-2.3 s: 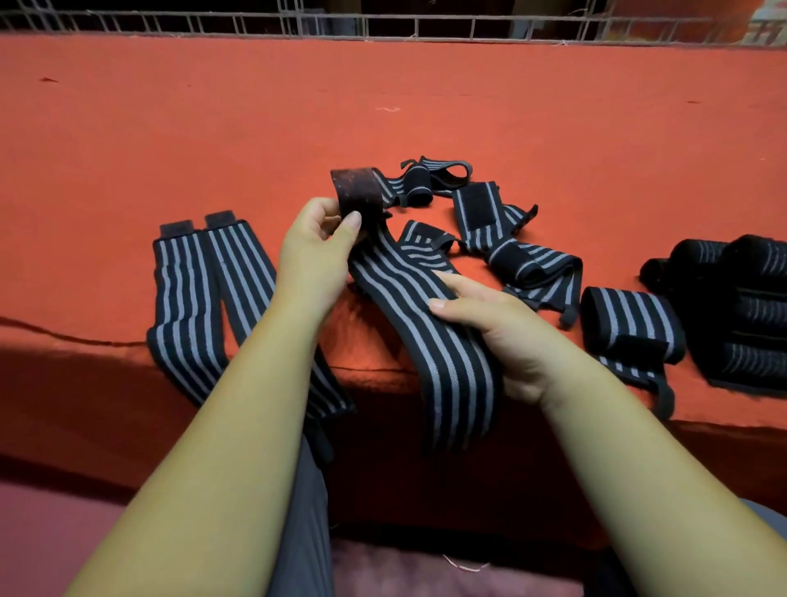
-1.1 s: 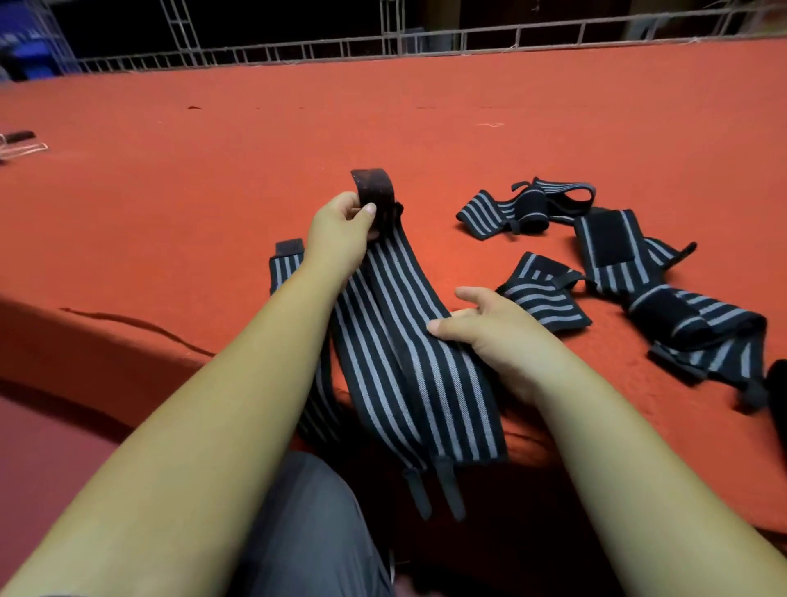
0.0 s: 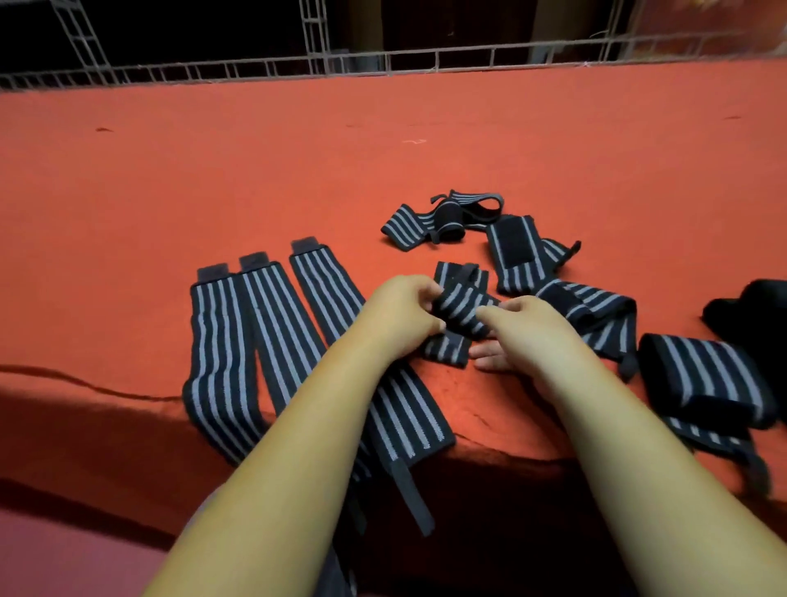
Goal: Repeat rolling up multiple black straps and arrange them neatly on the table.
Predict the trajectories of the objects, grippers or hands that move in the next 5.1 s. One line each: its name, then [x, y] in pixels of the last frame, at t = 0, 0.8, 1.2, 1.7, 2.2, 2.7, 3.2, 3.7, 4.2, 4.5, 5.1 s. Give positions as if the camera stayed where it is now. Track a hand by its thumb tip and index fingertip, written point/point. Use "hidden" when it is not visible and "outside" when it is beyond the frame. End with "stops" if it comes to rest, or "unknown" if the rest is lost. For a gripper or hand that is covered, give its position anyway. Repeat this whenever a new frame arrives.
black strap with grey stripes: [459, 310] [466, 312] [468, 308] [457, 297] [454, 307] [454, 315] [455, 306] [449, 287] [440, 317] [458, 343] [444, 356]
left hand: [440, 326]/[441, 294] [452, 330]/[459, 295] [440, 297]/[451, 295] [425, 272]/[433, 270] [440, 265]/[450, 268] [434, 316]/[449, 282] [441, 297]/[450, 293] [402, 258]/[413, 260] [387, 243]/[386, 242] [385, 256]/[389, 253] [382, 267]/[383, 270]
right hand: [481, 314]/[493, 308] [505, 329]/[493, 258] [461, 326]/[444, 306] [478, 320]/[459, 283] [460, 313]/[470, 251] [468, 314]/[461, 257] [469, 304]/[469, 299] [456, 337]/[468, 340] [459, 341]/[444, 338] [493, 347]/[444, 307] [460, 347]/[436, 312]

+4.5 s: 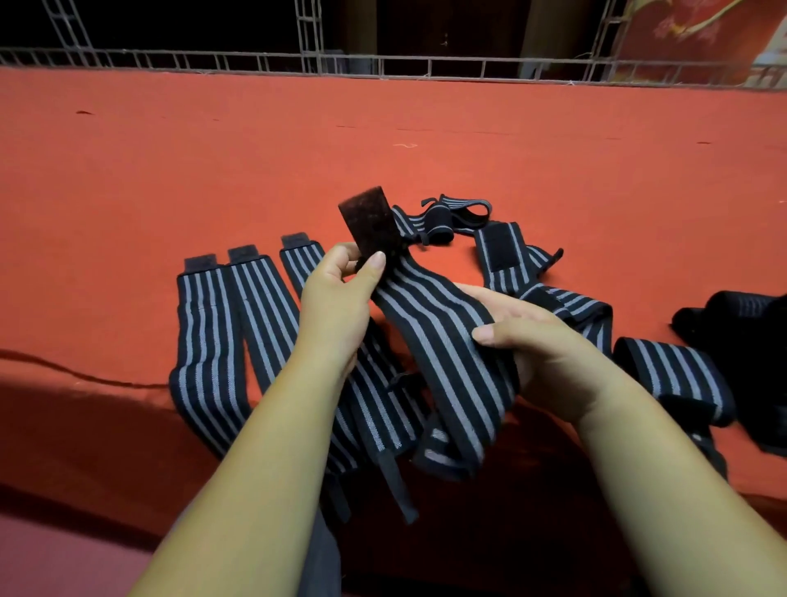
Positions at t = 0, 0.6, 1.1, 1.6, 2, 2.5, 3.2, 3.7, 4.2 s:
black strap with grey stripes: [373, 379] [373, 379] [373, 379] hidden hidden hidden hidden [343, 321] [465, 339]
black strap with grey stripes: [445, 338] [432, 352] [410, 356] [354, 340] [347, 349] [353, 348] [353, 345] [349, 315] [455, 283]
left hand: [378, 253]/[382, 249] [374, 263]/[375, 266] [358, 249]/[361, 245] [316, 228]/[313, 243] [295, 239]/[295, 257] [300, 250]/[290, 261] [297, 240]/[290, 246] [367, 209]/[351, 205] [482, 120]/[461, 113]
right hand: [479, 342]/[434, 303] [448, 342]/[425, 308] [434, 354]/[411, 324] [373, 331]/[392, 366] [361, 327]/[396, 355] [370, 326]/[397, 348] [370, 325]/[393, 345] [404, 284]/[405, 287] [570, 145]/[513, 156]

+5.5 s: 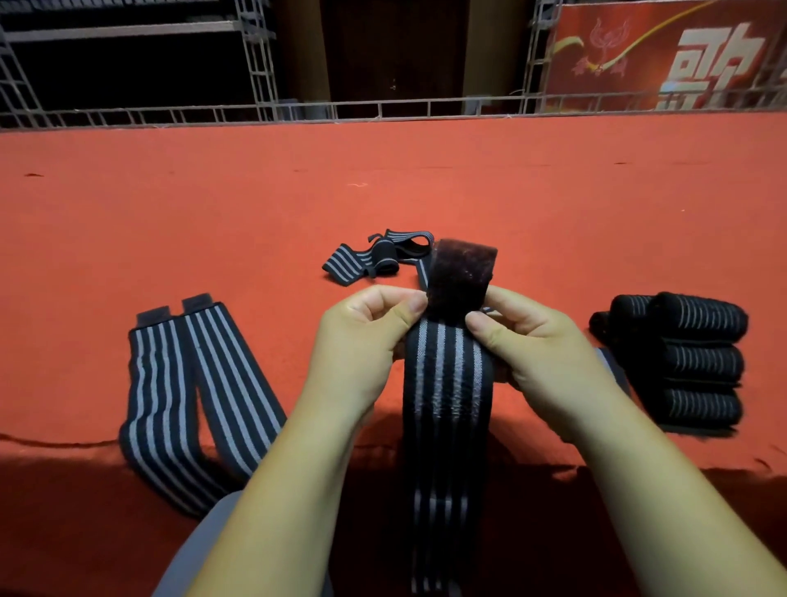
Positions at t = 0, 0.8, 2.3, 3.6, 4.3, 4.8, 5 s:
black strap with grey stripes: [448, 412] [441, 436] [432, 412] [415, 376] [432, 387] [412, 369] [406, 359]
black strap with grey stripes: [448, 406] [441, 429] [432, 406] [415, 370] [432, 387] [412, 369] [406, 359]
left hand: [418, 303]/[424, 307] [424, 351]/[426, 342] [395, 367]/[417, 354] [403, 363]/[398, 336] [410, 352]/[411, 338] [404, 372]/[403, 344] [397, 373]/[381, 331]
right hand: [472, 319]/[450, 290] [454, 356]/[455, 326] [440, 365]/[419, 355] [444, 332]/[411, 362] [442, 374]/[424, 341] [427, 354]/[427, 346] [433, 343]/[412, 370]

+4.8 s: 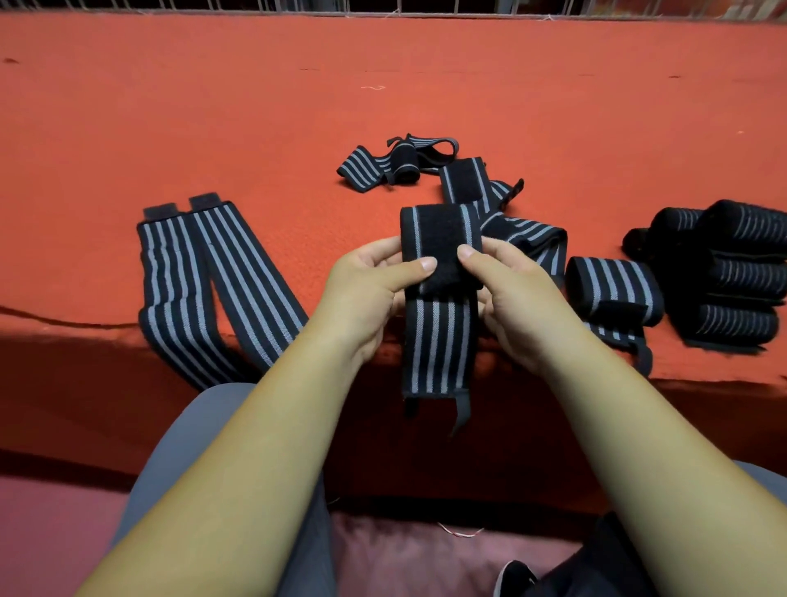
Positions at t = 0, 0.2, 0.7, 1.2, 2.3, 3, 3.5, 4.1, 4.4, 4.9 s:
black strap with grey stripes: [440, 265] [437, 252] [462, 269] [456, 269] [581, 194] [552, 198] [533, 234] [563, 232] stops
black strap with grey stripes: [440, 265] [437, 252] [462, 269] [456, 269] [581, 194] [552, 198] [533, 234] [563, 232] stops
black strap with grey stripes: [531, 244] [531, 244] [531, 244] [531, 244] [533, 235] [455, 242] [458, 241] [461, 245] [469, 235] [532, 203]
black strap with grey stripes: [471, 185] [471, 185] [471, 185] [471, 185] [471, 185] [460, 201] [450, 206] [443, 204] [448, 202] [449, 223]
left hand: [430, 270]/[430, 242] [421, 272]/[407, 227] [419, 271]/[432, 242] [450, 283]/[435, 240] [528, 262]/[518, 243] [439, 242]/[425, 247] [445, 268]/[435, 242] [436, 212]/[430, 244] [443, 227]/[445, 242] [435, 254]/[422, 268]
right hand: [456, 252]/[454, 247] [465, 239]/[437, 269] [481, 263]/[458, 262] [470, 268]/[462, 230] [634, 168]/[637, 164] [591, 168]/[594, 175] [552, 197]/[541, 183] [467, 232]/[462, 237] [480, 216]/[468, 223] [553, 185]/[539, 198]

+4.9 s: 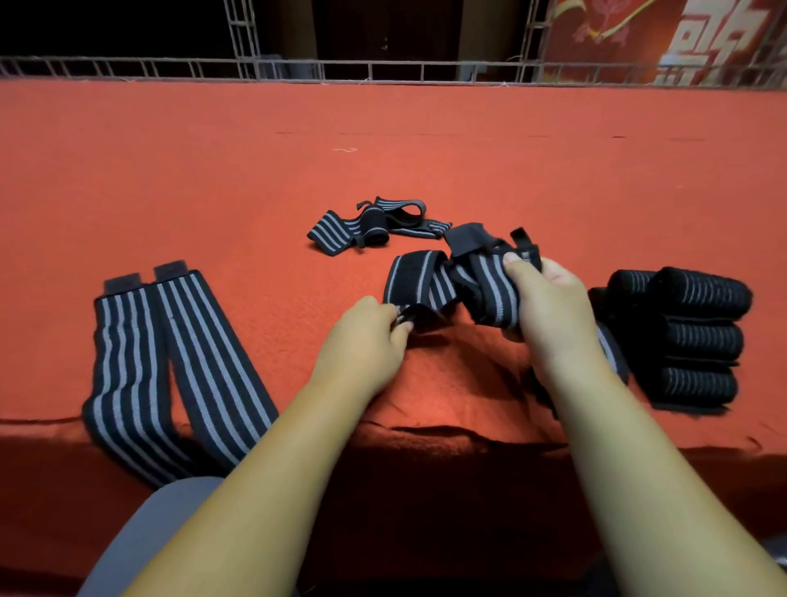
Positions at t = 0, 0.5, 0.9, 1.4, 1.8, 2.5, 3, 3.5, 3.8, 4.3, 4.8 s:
black strap with grey stripes: [489, 281] [469, 294] [454, 310] [429, 328] [399, 317] [336, 333] [281, 373] [189, 356] [205, 378] [224, 379] [225, 377]
black strap with grey stripes: [418, 286] [404, 245] stops
left hand: [404, 322]/[391, 336] [424, 258]/[443, 253] [425, 296]/[426, 247] [377, 268]/[379, 280] [368, 267]/[377, 292] [269, 242]/[275, 233] [208, 233]/[214, 231] [136, 216]/[152, 218] [154, 234]/[160, 243] [169, 275]/[166, 281] [166, 274]/[161, 271]
right hand: [510, 258]/[499, 270] [491, 256]/[469, 273] [472, 268]/[448, 269] [444, 281]/[423, 292] [431, 279]/[407, 272] [414, 289]/[399, 368] [352, 385]/[317, 376] [266, 378]/[226, 367] [252, 392]/[235, 386] [235, 375]/[250, 348] [234, 364]/[236, 337]

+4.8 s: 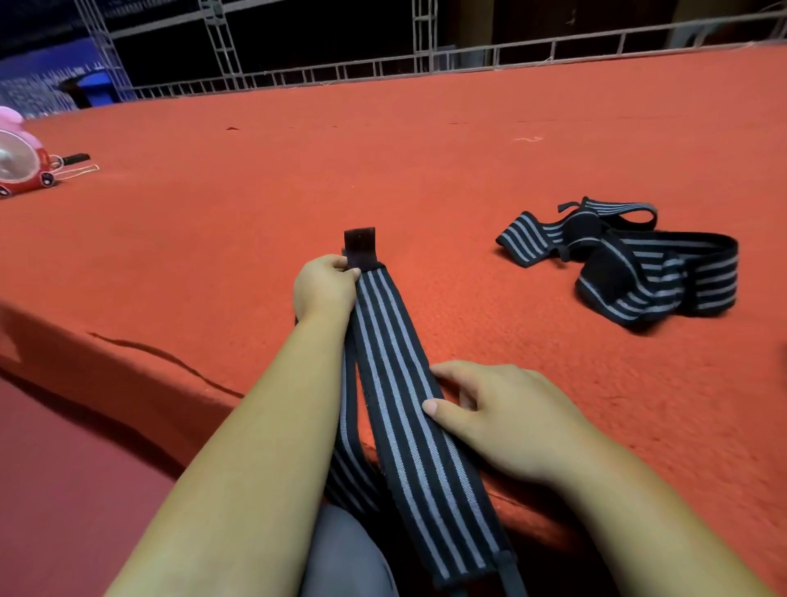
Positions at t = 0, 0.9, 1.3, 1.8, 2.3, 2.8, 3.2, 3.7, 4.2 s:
black strap with grey stripes: [408, 400] [402, 368] [466, 333] [704, 442] outside outside [740, 496] [724, 511] [722, 521]
black strap with grey stripes: hidden [393, 381] [455, 371] [662, 510] [617, 531] outside [774, 532] [748, 538] [736, 537]
left hand: [354, 268]/[350, 264] [379, 199]/[381, 195] [489, 154]/[490, 131] [744, 224]/[744, 208] outside outside [733, 368]/[749, 362] [710, 332]/[733, 329] [676, 356]/[758, 353]
right hand: [428, 394]/[425, 357] [453, 381]/[441, 380] [564, 276]/[533, 271] outside/[771, 264] outside outside outside/[776, 325] outside/[774, 322] outside/[783, 356]

